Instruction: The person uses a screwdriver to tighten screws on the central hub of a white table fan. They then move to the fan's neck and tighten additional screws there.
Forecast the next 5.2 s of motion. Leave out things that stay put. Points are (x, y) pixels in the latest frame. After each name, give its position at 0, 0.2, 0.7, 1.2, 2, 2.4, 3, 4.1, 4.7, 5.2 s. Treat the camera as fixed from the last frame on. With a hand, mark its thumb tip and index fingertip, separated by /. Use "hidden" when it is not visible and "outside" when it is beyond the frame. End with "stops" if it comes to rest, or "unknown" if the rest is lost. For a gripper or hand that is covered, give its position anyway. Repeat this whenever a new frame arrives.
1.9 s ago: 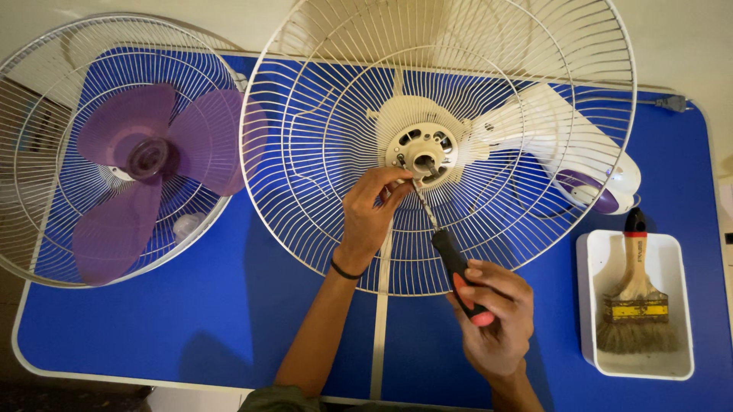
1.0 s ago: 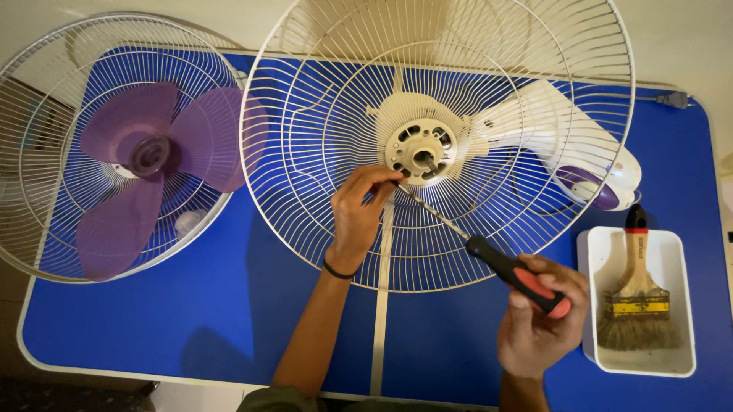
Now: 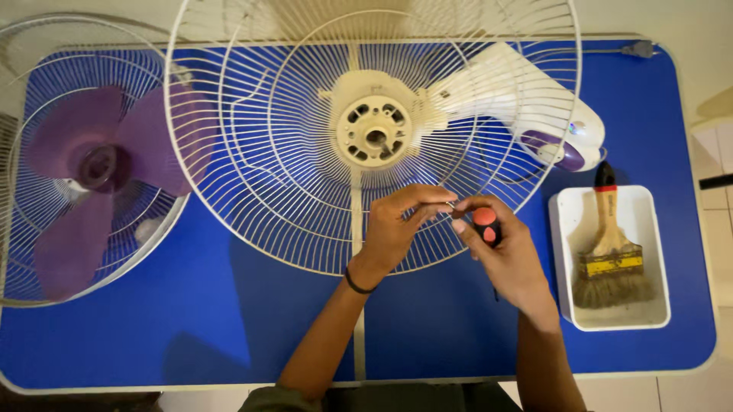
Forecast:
red and black screwdriver: (489, 235) (523, 237) (628, 264) (661, 262) (669, 230) (661, 224) (695, 232) (601, 231) (556, 211) (567, 213)
small metal screw: (451, 207) (486, 212) (591, 243) (620, 242) (637, 208) (635, 203) (611, 193) hidden hidden hidden
left hand: (443, 208)/(450, 194) (476, 213)/(486, 199) (576, 247)/(586, 233) (607, 243)/(613, 232) (633, 212)/(651, 188) (638, 208)/(664, 184) (623, 202)/(624, 183) (573, 244)/(568, 204) (395, 174)/(369, 136) (392, 155)/(388, 135)
right hand: (456, 228)/(459, 214) (487, 224)/(491, 218) (590, 249)/(599, 240) (622, 251)/(631, 242) (642, 227)/(643, 208) (639, 224)/(642, 208) (624, 205)/(622, 203) (562, 214)/(571, 212) (532, 181)/(539, 188) (544, 182)/(547, 185)

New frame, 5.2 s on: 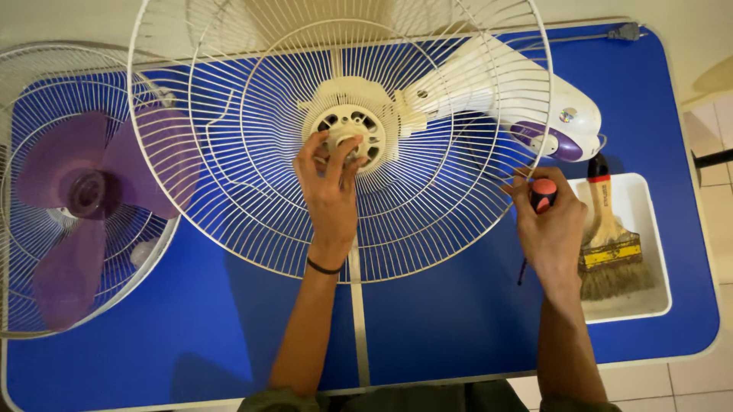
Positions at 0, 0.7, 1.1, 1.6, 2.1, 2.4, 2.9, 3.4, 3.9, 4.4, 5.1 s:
red and black screwdriver: (541, 206) (492, 239) (501, 232) (507, 221) (545, 205) (557, 185) (550, 195) (499, 174) (455, 156) (444, 145) (434, 140)
white fan body with rear grille: (366, 129) (348, 119) (351, 119) (358, 111) (356, 123) (360, 125) (369, 122) (370, 115) (357, 128) (340, 127) (331, 120)
left hand: (366, 159)/(360, 140) (351, 155)/(332, 122) (254, 184)/(239, 166) (232, 220)/(193, 196) (188, 252)/(151, 213) (165, 258)/(158, 210) (320, 207)/(312, 186) (319, 206)/(315, 188) (311, 211)/(311, 197) (318, 176)/(293, 149) (319, 166)/(301, 148)
right hand: (516, 177)/(520, 179) (462, 223)/(477, 223) (472, 216)/(477, 195) (483, 201)/(484, 177) (521, 175)/(513, 161) (539, 152)/(530, 146) (568, 143)/(555, 167) (441, 154)/(446, 131) (446, 149)/(440, 130) (418, 159)/(422, 134) (409, 150)/(421, 132)

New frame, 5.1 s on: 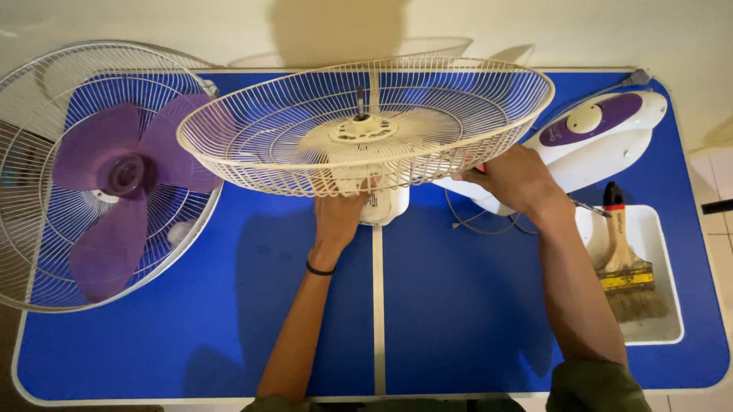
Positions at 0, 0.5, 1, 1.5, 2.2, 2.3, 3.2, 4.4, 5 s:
red and black screwdriver: (483, 169) (472, 170) (573, 174) (484, 167) (458, 254) (440, 267) (421, 257) stops
left hand: (374, 185)/(357, 167) (372, 181)/(363, 167) (377, 181)/(363, 165) (374, 178)/(342, 152) (420, 238)/(422, 212) (430, 244)/(428, 210) (429, 229)/(421, 186) (428, 223)/(423, 181) (436, 336)/(419, 283)
right hand: (460, 177)/(470, 162) (442, 177)/(458, 156) (447, 176)/(449, 148) (456, 173)/(475, 153) (448, 290)/(468, 288) (425, 307)/(443, 305) (429, 284)/(420, 263) (435, 279)/(413, 261) (423, 277)/(410, 261)

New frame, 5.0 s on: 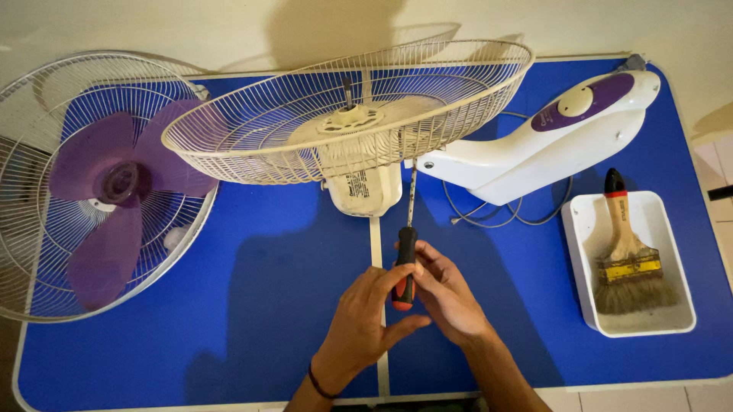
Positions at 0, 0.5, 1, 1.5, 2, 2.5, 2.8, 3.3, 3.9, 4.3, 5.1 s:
red and black screwdriver: (408, 243) (406, 236) (401, 231) (401, 229) (400, 231) (408, 233) (410, 231) (402, 230) stops
left hand: (426, 320)/(408, 268) (416, 295)/(397, 267) (414, 289)/(392, 264) (421, 294)/(379, 253) (411, 274)/(389, 265) (414, 286)/(398, 266) (434, 298)/(402, 270) (412, 276)/(391, 263) (407, 278)/(385, 265) (402, 269)/(383, 267) (396, 262)/(392, 267)
right hand: (413, 263)/(400, 248) (414, 213)/(398, 218) (407, 206)/(397, 217) (407, 203)/(401, 214) (409, 209)/(392, 209) (414, 211)/(406, 215) (417, 204)/(410, 208) (409, 204)/(396, 206) (406, 200)/(396, 205) (407, 197)/(393, 199) (406, 196)/(398, 204)

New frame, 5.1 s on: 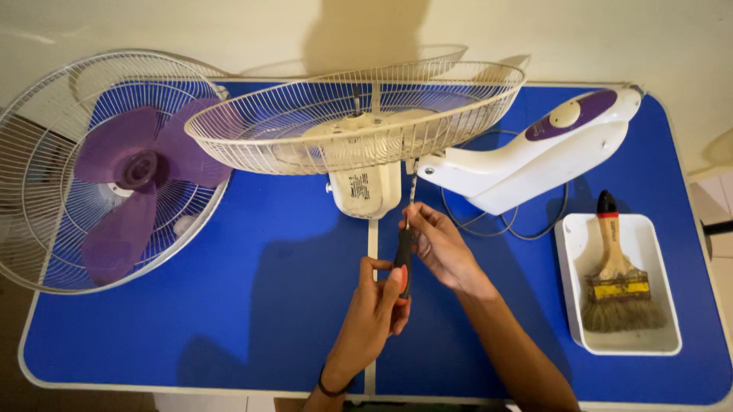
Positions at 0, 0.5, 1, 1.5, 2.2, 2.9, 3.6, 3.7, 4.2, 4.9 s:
left hand: (399, 270)/(395, 275) (418, 291)/(396, 254) (403, 276)/(390, 264) (411, 282)/(386, 263) (410, 279)/(393, 273) (413, 285)/(393, 278) (413, 277)/(389, 263) (407, 278)/(387, 271) (415, 286)/(392, 275) (405, 284)/(386, 261)
right hand: (412, 207)/(403, 214) (414, 207)/(401, 210) (411, 206)/(403, 214) (411, 205)/(403, 211) (412, 206)/(401, 209) (409, 208)/(404, 212) (416, 203)/(396, 204) (413, 203)/(396, 203) (412, 203)/(402, 206) (417, 201)/(403, 198)

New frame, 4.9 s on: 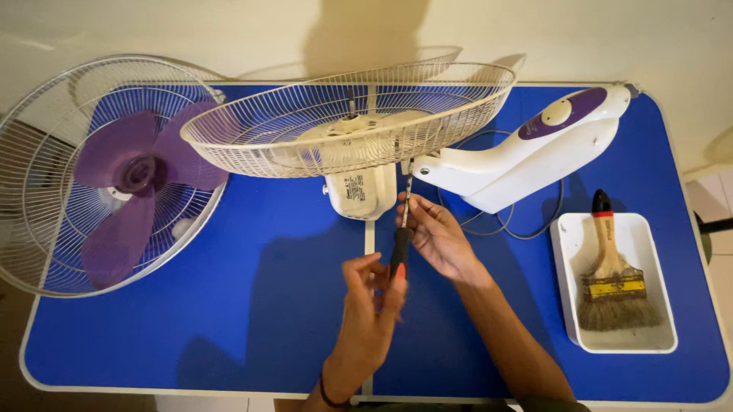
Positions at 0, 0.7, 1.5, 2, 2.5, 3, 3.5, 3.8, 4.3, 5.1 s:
red and black screwdriver: (402, 235) (403, 237) (403, 235) (407, 237) (407, 236) (407, 240) (406, 242) (398, 239) (393, 238) (375, 252)
left hand: (404, 282)/(385, 260) (408, 278)/(388, 274) (414, 281)/(387, 264) (416, 280)/(395, 284) (423, 289)/(394, 265) (425, 301)/(389, 264) (413, 293)/(405, 260) (396, 281)/(399, 254) (377, 280)/(389, 255) (322, 281)/(359, 269)
right hand: (416, 201)/(402, 198) (415, 199)/(405, 205) (413, 200)/(401, 199) (412, 195)/(408, 206) (416, 192)/(404, 197) (412, 196)/(408, 200) (415, 189)/(405, 192) (421, 182)/(425, 168) (416, 170)/(424, 165) (430, 196)/(433, 183)

